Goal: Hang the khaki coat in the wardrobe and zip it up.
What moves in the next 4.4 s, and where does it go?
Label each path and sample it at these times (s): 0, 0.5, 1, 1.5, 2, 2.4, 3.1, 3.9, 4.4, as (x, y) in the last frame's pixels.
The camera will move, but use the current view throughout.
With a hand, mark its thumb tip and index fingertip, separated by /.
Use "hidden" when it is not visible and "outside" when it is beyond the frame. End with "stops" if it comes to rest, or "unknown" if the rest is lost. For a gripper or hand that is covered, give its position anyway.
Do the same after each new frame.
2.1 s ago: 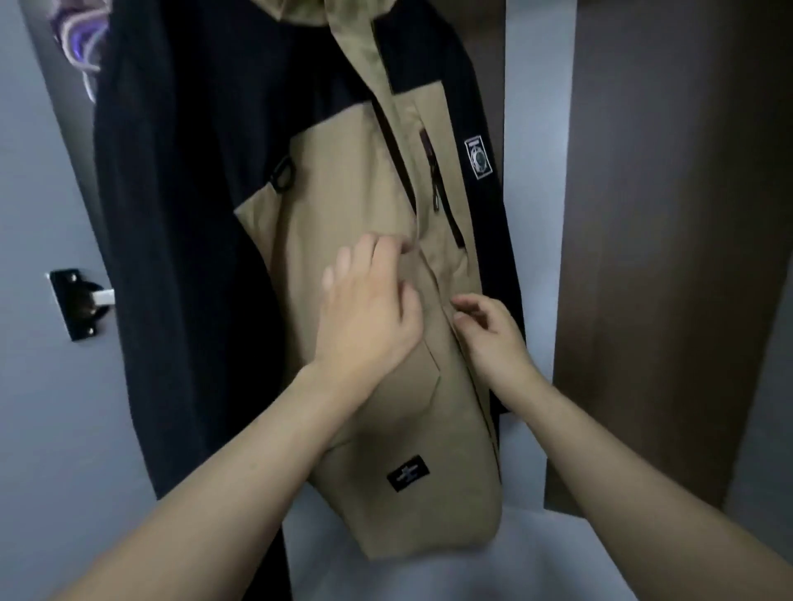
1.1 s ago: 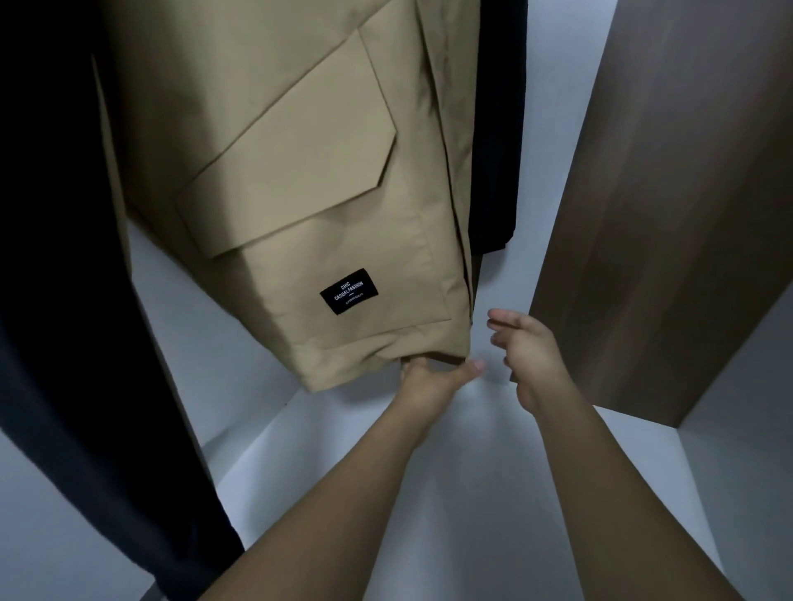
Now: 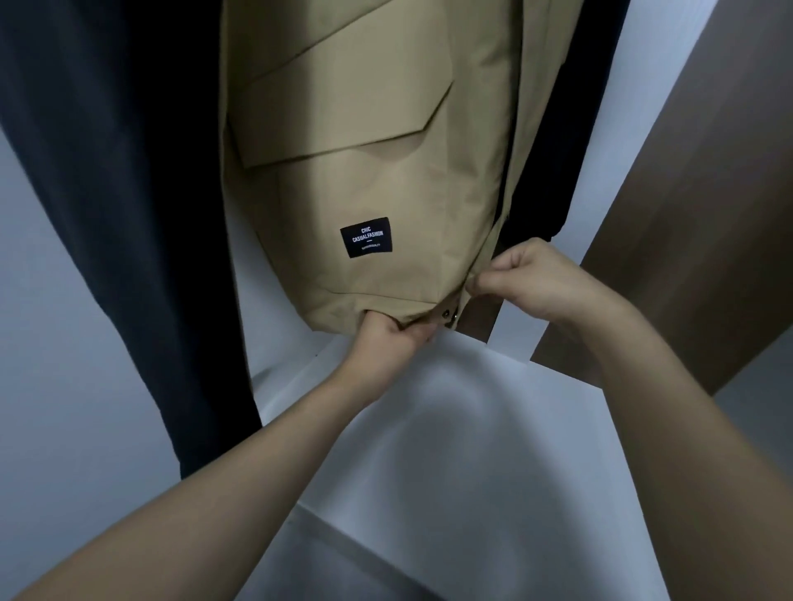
khaki and black coat: (347, 130) (357, 154) (371, 152) (367, 148) (369, 150) (371, 127) hidden hidden hidden
left hand: (432, 321)/(436, 308) (448, 314)/(437, 293) (444, 315)/(444, 314) (424, 301)/(425, 305) (421, 302)/(419, 305) (427, 301)/(428, 331) unknown
right hand: (466, 284)/(488, 302) (450, 285)/(454, 294) (481, 293)/(456, 305) (477, 296)/(485, 293) (479, 300)/(483, 295) (490, 296)/(494, 291) unknown

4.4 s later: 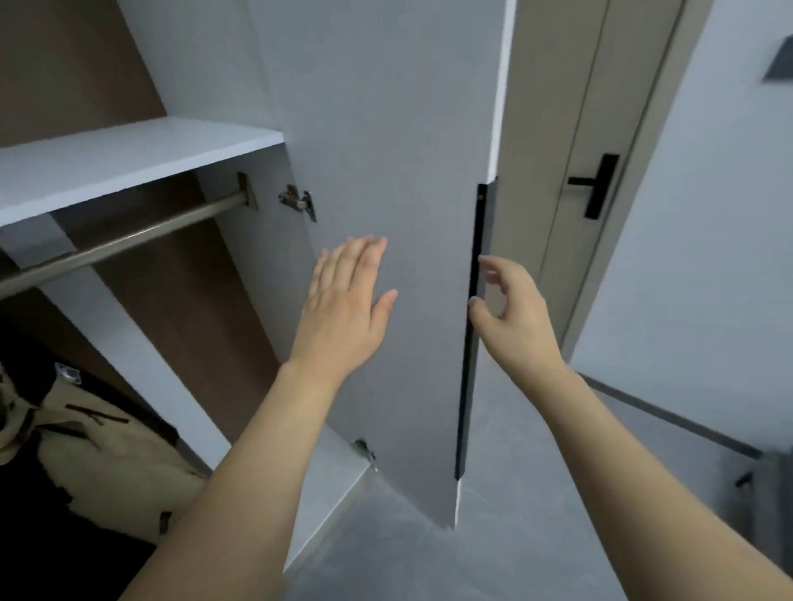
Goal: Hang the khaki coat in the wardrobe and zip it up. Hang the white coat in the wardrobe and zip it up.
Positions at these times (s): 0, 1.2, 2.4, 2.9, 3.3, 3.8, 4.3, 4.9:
left hand: (387, 290)/(375, 240) outside outside outside outside unknown
right hand: (477, 298)/(480, 257) outside outside outside outside outside unknown

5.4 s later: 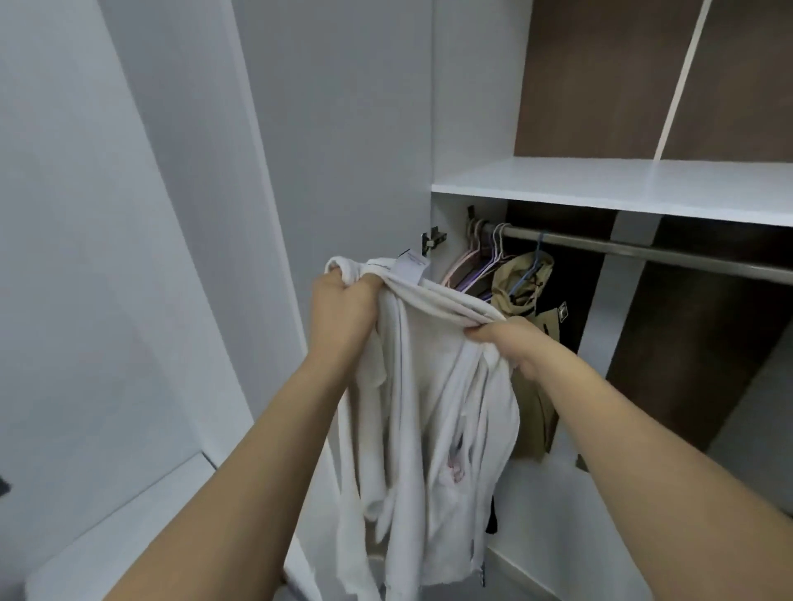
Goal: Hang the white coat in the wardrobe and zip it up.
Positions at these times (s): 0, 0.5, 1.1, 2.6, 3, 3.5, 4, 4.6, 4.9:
white coat with red stripes: (428, 427) (525, 363) (589, 348) (558, 406) (536, 402) (536, 404) (510, 374) (525, 347) (553, 368)
pale pink hanger: (483, 270) (483, 270) (493, 261) (459, 282) (439, 282) (422, 266) (477, 300) (500, 264) (542, 243)
left hand: (379, 269)/(370, 289) (509, 357)/(507, 357) (492, 281)/(483, 276) (452, 255)/(449, 275) (428, 263)/(427, 284) (415, 243)/(409, 267) (471, 279)/(473, 299) (489, 243)/(495, 249) (521, 359)/(499, 353)
right hand: (464, 334)/(478, 331) (570, 269)/(569, 260) (623, 265)/(619, 261) (596, 291)/(606, 289) (598, 273)/(589, 278) (607, 275)/(614, 262) (551, 256)/(550, 256) (545, 217)/(549, 222) (585, 210)/(592, 223)

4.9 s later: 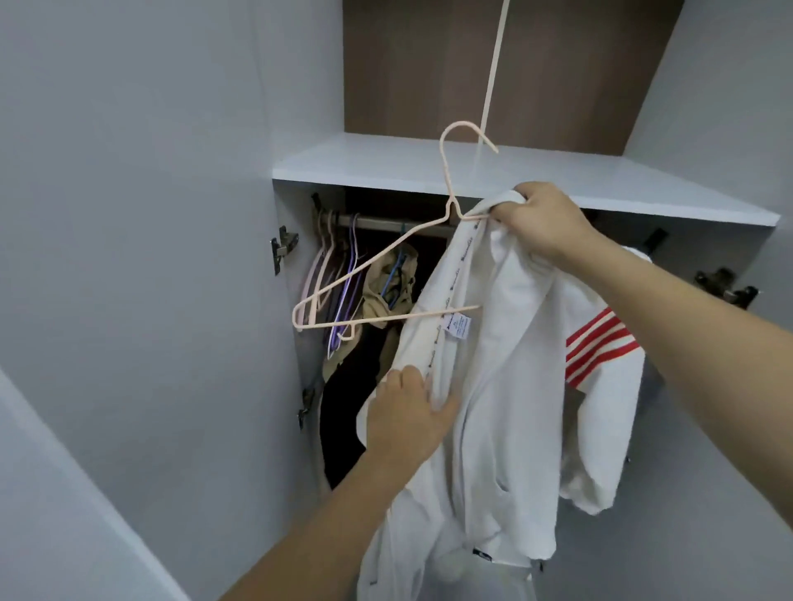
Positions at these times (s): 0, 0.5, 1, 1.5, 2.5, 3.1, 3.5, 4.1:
white coat with red stripes: (496, 397) (549, 401) (523, 389) (542, 392) (502, 372) (441, 347) (427, 357) (404, 352)
pale pink hanger: (452, 248) (541, 263) (545, 282) (533, 273) (489, 276) (447, 262) (444, 278) hidden
left hand: (450, 390)/(419, 386) (424, 376)/(433, 380) (448, 266)/(439, 280) (501, 244)/(506, 254) (477, 285)/(468, 277) (440, 260)/(434, 252) (440, 292)/(427, 269) (428, 403)/(427, 380)
right hand: (498, 206)/(505, 221) (589, 224)/(585, 239) (593, 253)/(595, 262) (578, 258)/(573, 271) (516, 286)/(511, 264) (463, 284)/(474, 262) (447, 319)/(446, 313) (436, 388)/(443, 375)

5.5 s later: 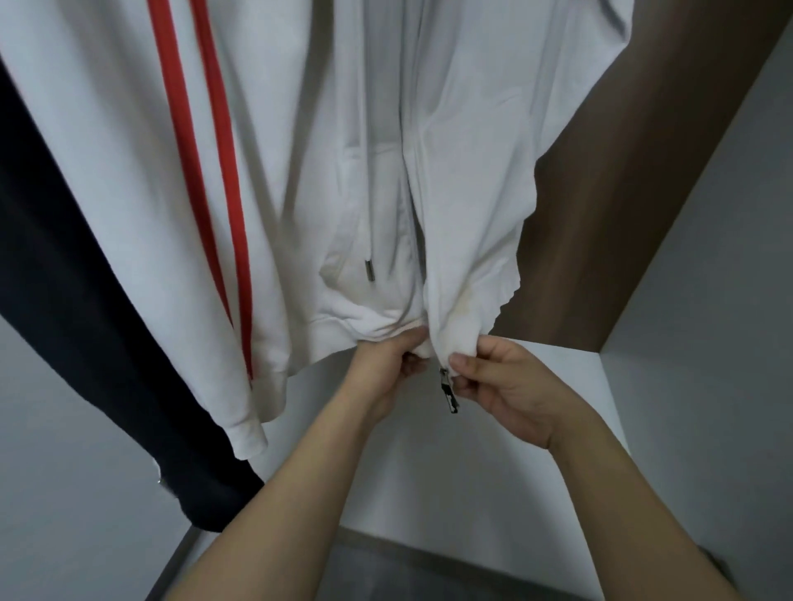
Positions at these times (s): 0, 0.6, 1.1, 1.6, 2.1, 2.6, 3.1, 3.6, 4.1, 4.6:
white coat with red stripes: (347, 174) (350, 158) (357, 159) (355, 165) (356, 169) (358, 173) (338, 158) (333, 147) (336, 118) (333, 46)
left hand: (427, 333)/(427, 324) (404, 291)/(401, 304) (424, 294)/(410, 324) (435, 305)/(413, 324) (420, 329)/(401, 347) (434, 344)/(408, 355) (437, 282)/(417, 309) (395, 232)/(389, 243) (431, 210)/(417, 216) outside
right hand: (447, 358)/(436, 351) (447, 320)/(432, 310) (449, 319)/(439, 311) (450, 317)/(441, 310) (447, 315)/(443, 313) (444, 321)/(444, 317) (432, 320)/(431, 318) (476, 323)/(470, 333) (452, 284)/(465, 308) (452, 219)/(464, 226)

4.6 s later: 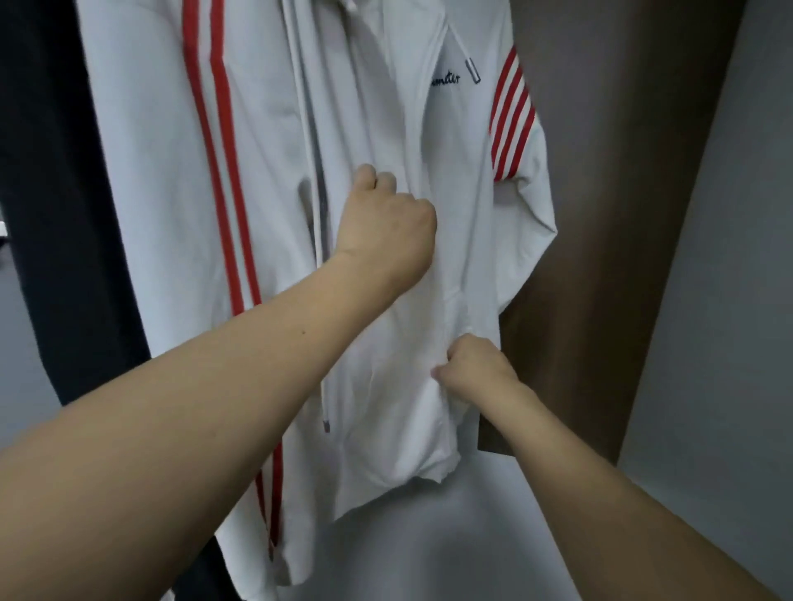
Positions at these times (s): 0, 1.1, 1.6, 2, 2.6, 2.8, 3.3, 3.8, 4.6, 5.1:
white coat with red stripes: (347, 248) (357, 138) (349, 128) (330, 96) outside outside outside outside hidden hidden
left hand: (408, 220)/(402, 229) outside outside outside outside outside unknown
right hand: (439, 367)/(449, 372) outside/(419, 21) (431, 1)/(444, 31) (412, 27)/(429, 29) outside outside unknown

